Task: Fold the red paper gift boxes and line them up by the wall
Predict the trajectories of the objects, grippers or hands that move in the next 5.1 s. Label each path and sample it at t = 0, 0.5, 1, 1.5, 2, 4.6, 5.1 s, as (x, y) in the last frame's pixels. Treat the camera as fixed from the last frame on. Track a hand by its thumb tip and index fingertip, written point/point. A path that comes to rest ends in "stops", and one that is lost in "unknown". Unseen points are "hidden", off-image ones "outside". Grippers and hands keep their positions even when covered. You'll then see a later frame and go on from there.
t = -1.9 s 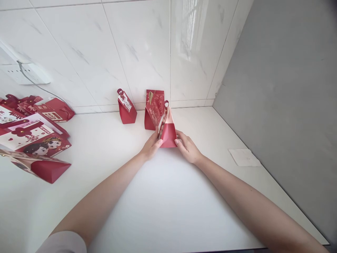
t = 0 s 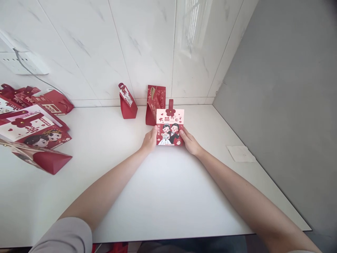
red and pink gift box with cartoon wedding couple: (170, 128) (170, 127) (158, 131) (164, 128) (158, 138) hidden hidden
left hand: (156, 126)/(163, 128) (156, 126)/(163, 127) (140, 125)/(147, 119) (154, 131)/(156, 128) (149, 138)/(142, 127) unknown
right hand: (180, 130)/(175, 125) (181, 130)/(177, 124) (180, 130)/(174, 130) (178, 133)/(179, 126) (166, 151)/(169, 134) (162, 170)/(154, 166) (163, 171)/(156, 168)

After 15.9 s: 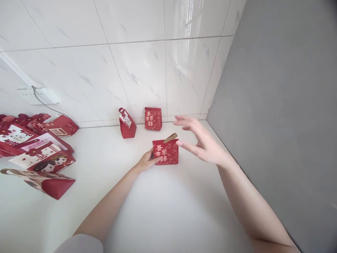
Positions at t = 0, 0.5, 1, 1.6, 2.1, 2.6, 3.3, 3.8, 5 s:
red floral gift box with gold ribbon loop: (166, 152) (166, 159) (165, 160) (163, 165) (163, 166) (165, 165) (165, 167) (165, 169) (164, 146)
left hand: (161, 157)/(161, 147) (163, 164)/(163, 152) (160, 152)/(160, 149) (160, 156)/(156, 162) (159, 156)/(159, 161) (163, 157)/(163, 156) (163, 156)/(163, 160) (162, 156)/(162, 160) (156, 148)/(158, 142)
right hand: (182, 144)/(176, 125) (167, 138)/(163, 135) (166, 145)/(169, 146) (168, 155)/(160, 155) (170, 156)/(164, 157) (171, 155)/(170, 154) (170, 156)/(171, 157) (169, 158)/(171, 160) (169, 152)/(168, 145)

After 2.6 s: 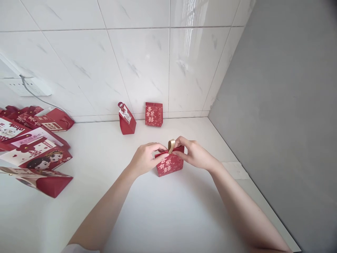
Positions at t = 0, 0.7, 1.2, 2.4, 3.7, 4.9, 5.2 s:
red floral gift box with gold ribbon loop: (170, 162) (170, 165) (170, 167) (166, 142) stops
left hand: (167, 155)/(167, 154) (167, 154)/(167, 157) (166, 154)/(166, 158) (158, 145)/(160, 139) (158, 146)/(162, 144) (157, 144)/(162, 141) (157, 144)/(161, 141)
right hand: (176, 153)/(175, 151) (175, 154)/(176, 155) (174, 155)/(176, 158) (172, 149)/(170, 142) (174, 147)/(173, 142) (178, 144)/(174, 140) (179, 142)/(174, 142)

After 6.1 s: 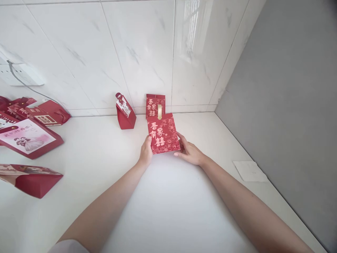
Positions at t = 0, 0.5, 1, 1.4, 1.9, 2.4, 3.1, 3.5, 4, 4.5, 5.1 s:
red floral gift box with gold ribbon loop: (163, 134) (167, 136) (167, 137) (167, 136) (169, 134) (167, 142) (167, 139) (170, 141) (168, 133) (165, 140) (165, 140)
left hand: (150, 136)/(157, 135) (153, 138)/(159, 136) (153, 137)/(159, 137) (153, 137)/(159, 137) (156, 139)/(157, 133) (166, 147)/(165, 133) (166, 147)/(163, 132) (168, 148)/(166, 133) (158, 139)/(161, 134) (157, 139)/(157, 134) (157, 140)/(160, 137)
right hand: (175, 154)/(176, 132) (175, 153)/(173, 142) (176, 153)/(173, 143) (176, 152)/(174, 143) (175, 149)/(176, 140) (172, 162)/(172, 132) (175, 155)/(173, 131) (176, 152)/(174, 129) (180, 142)/(180, 126) (175, 149)/(180, 128) (176, 150)/(178, 130)

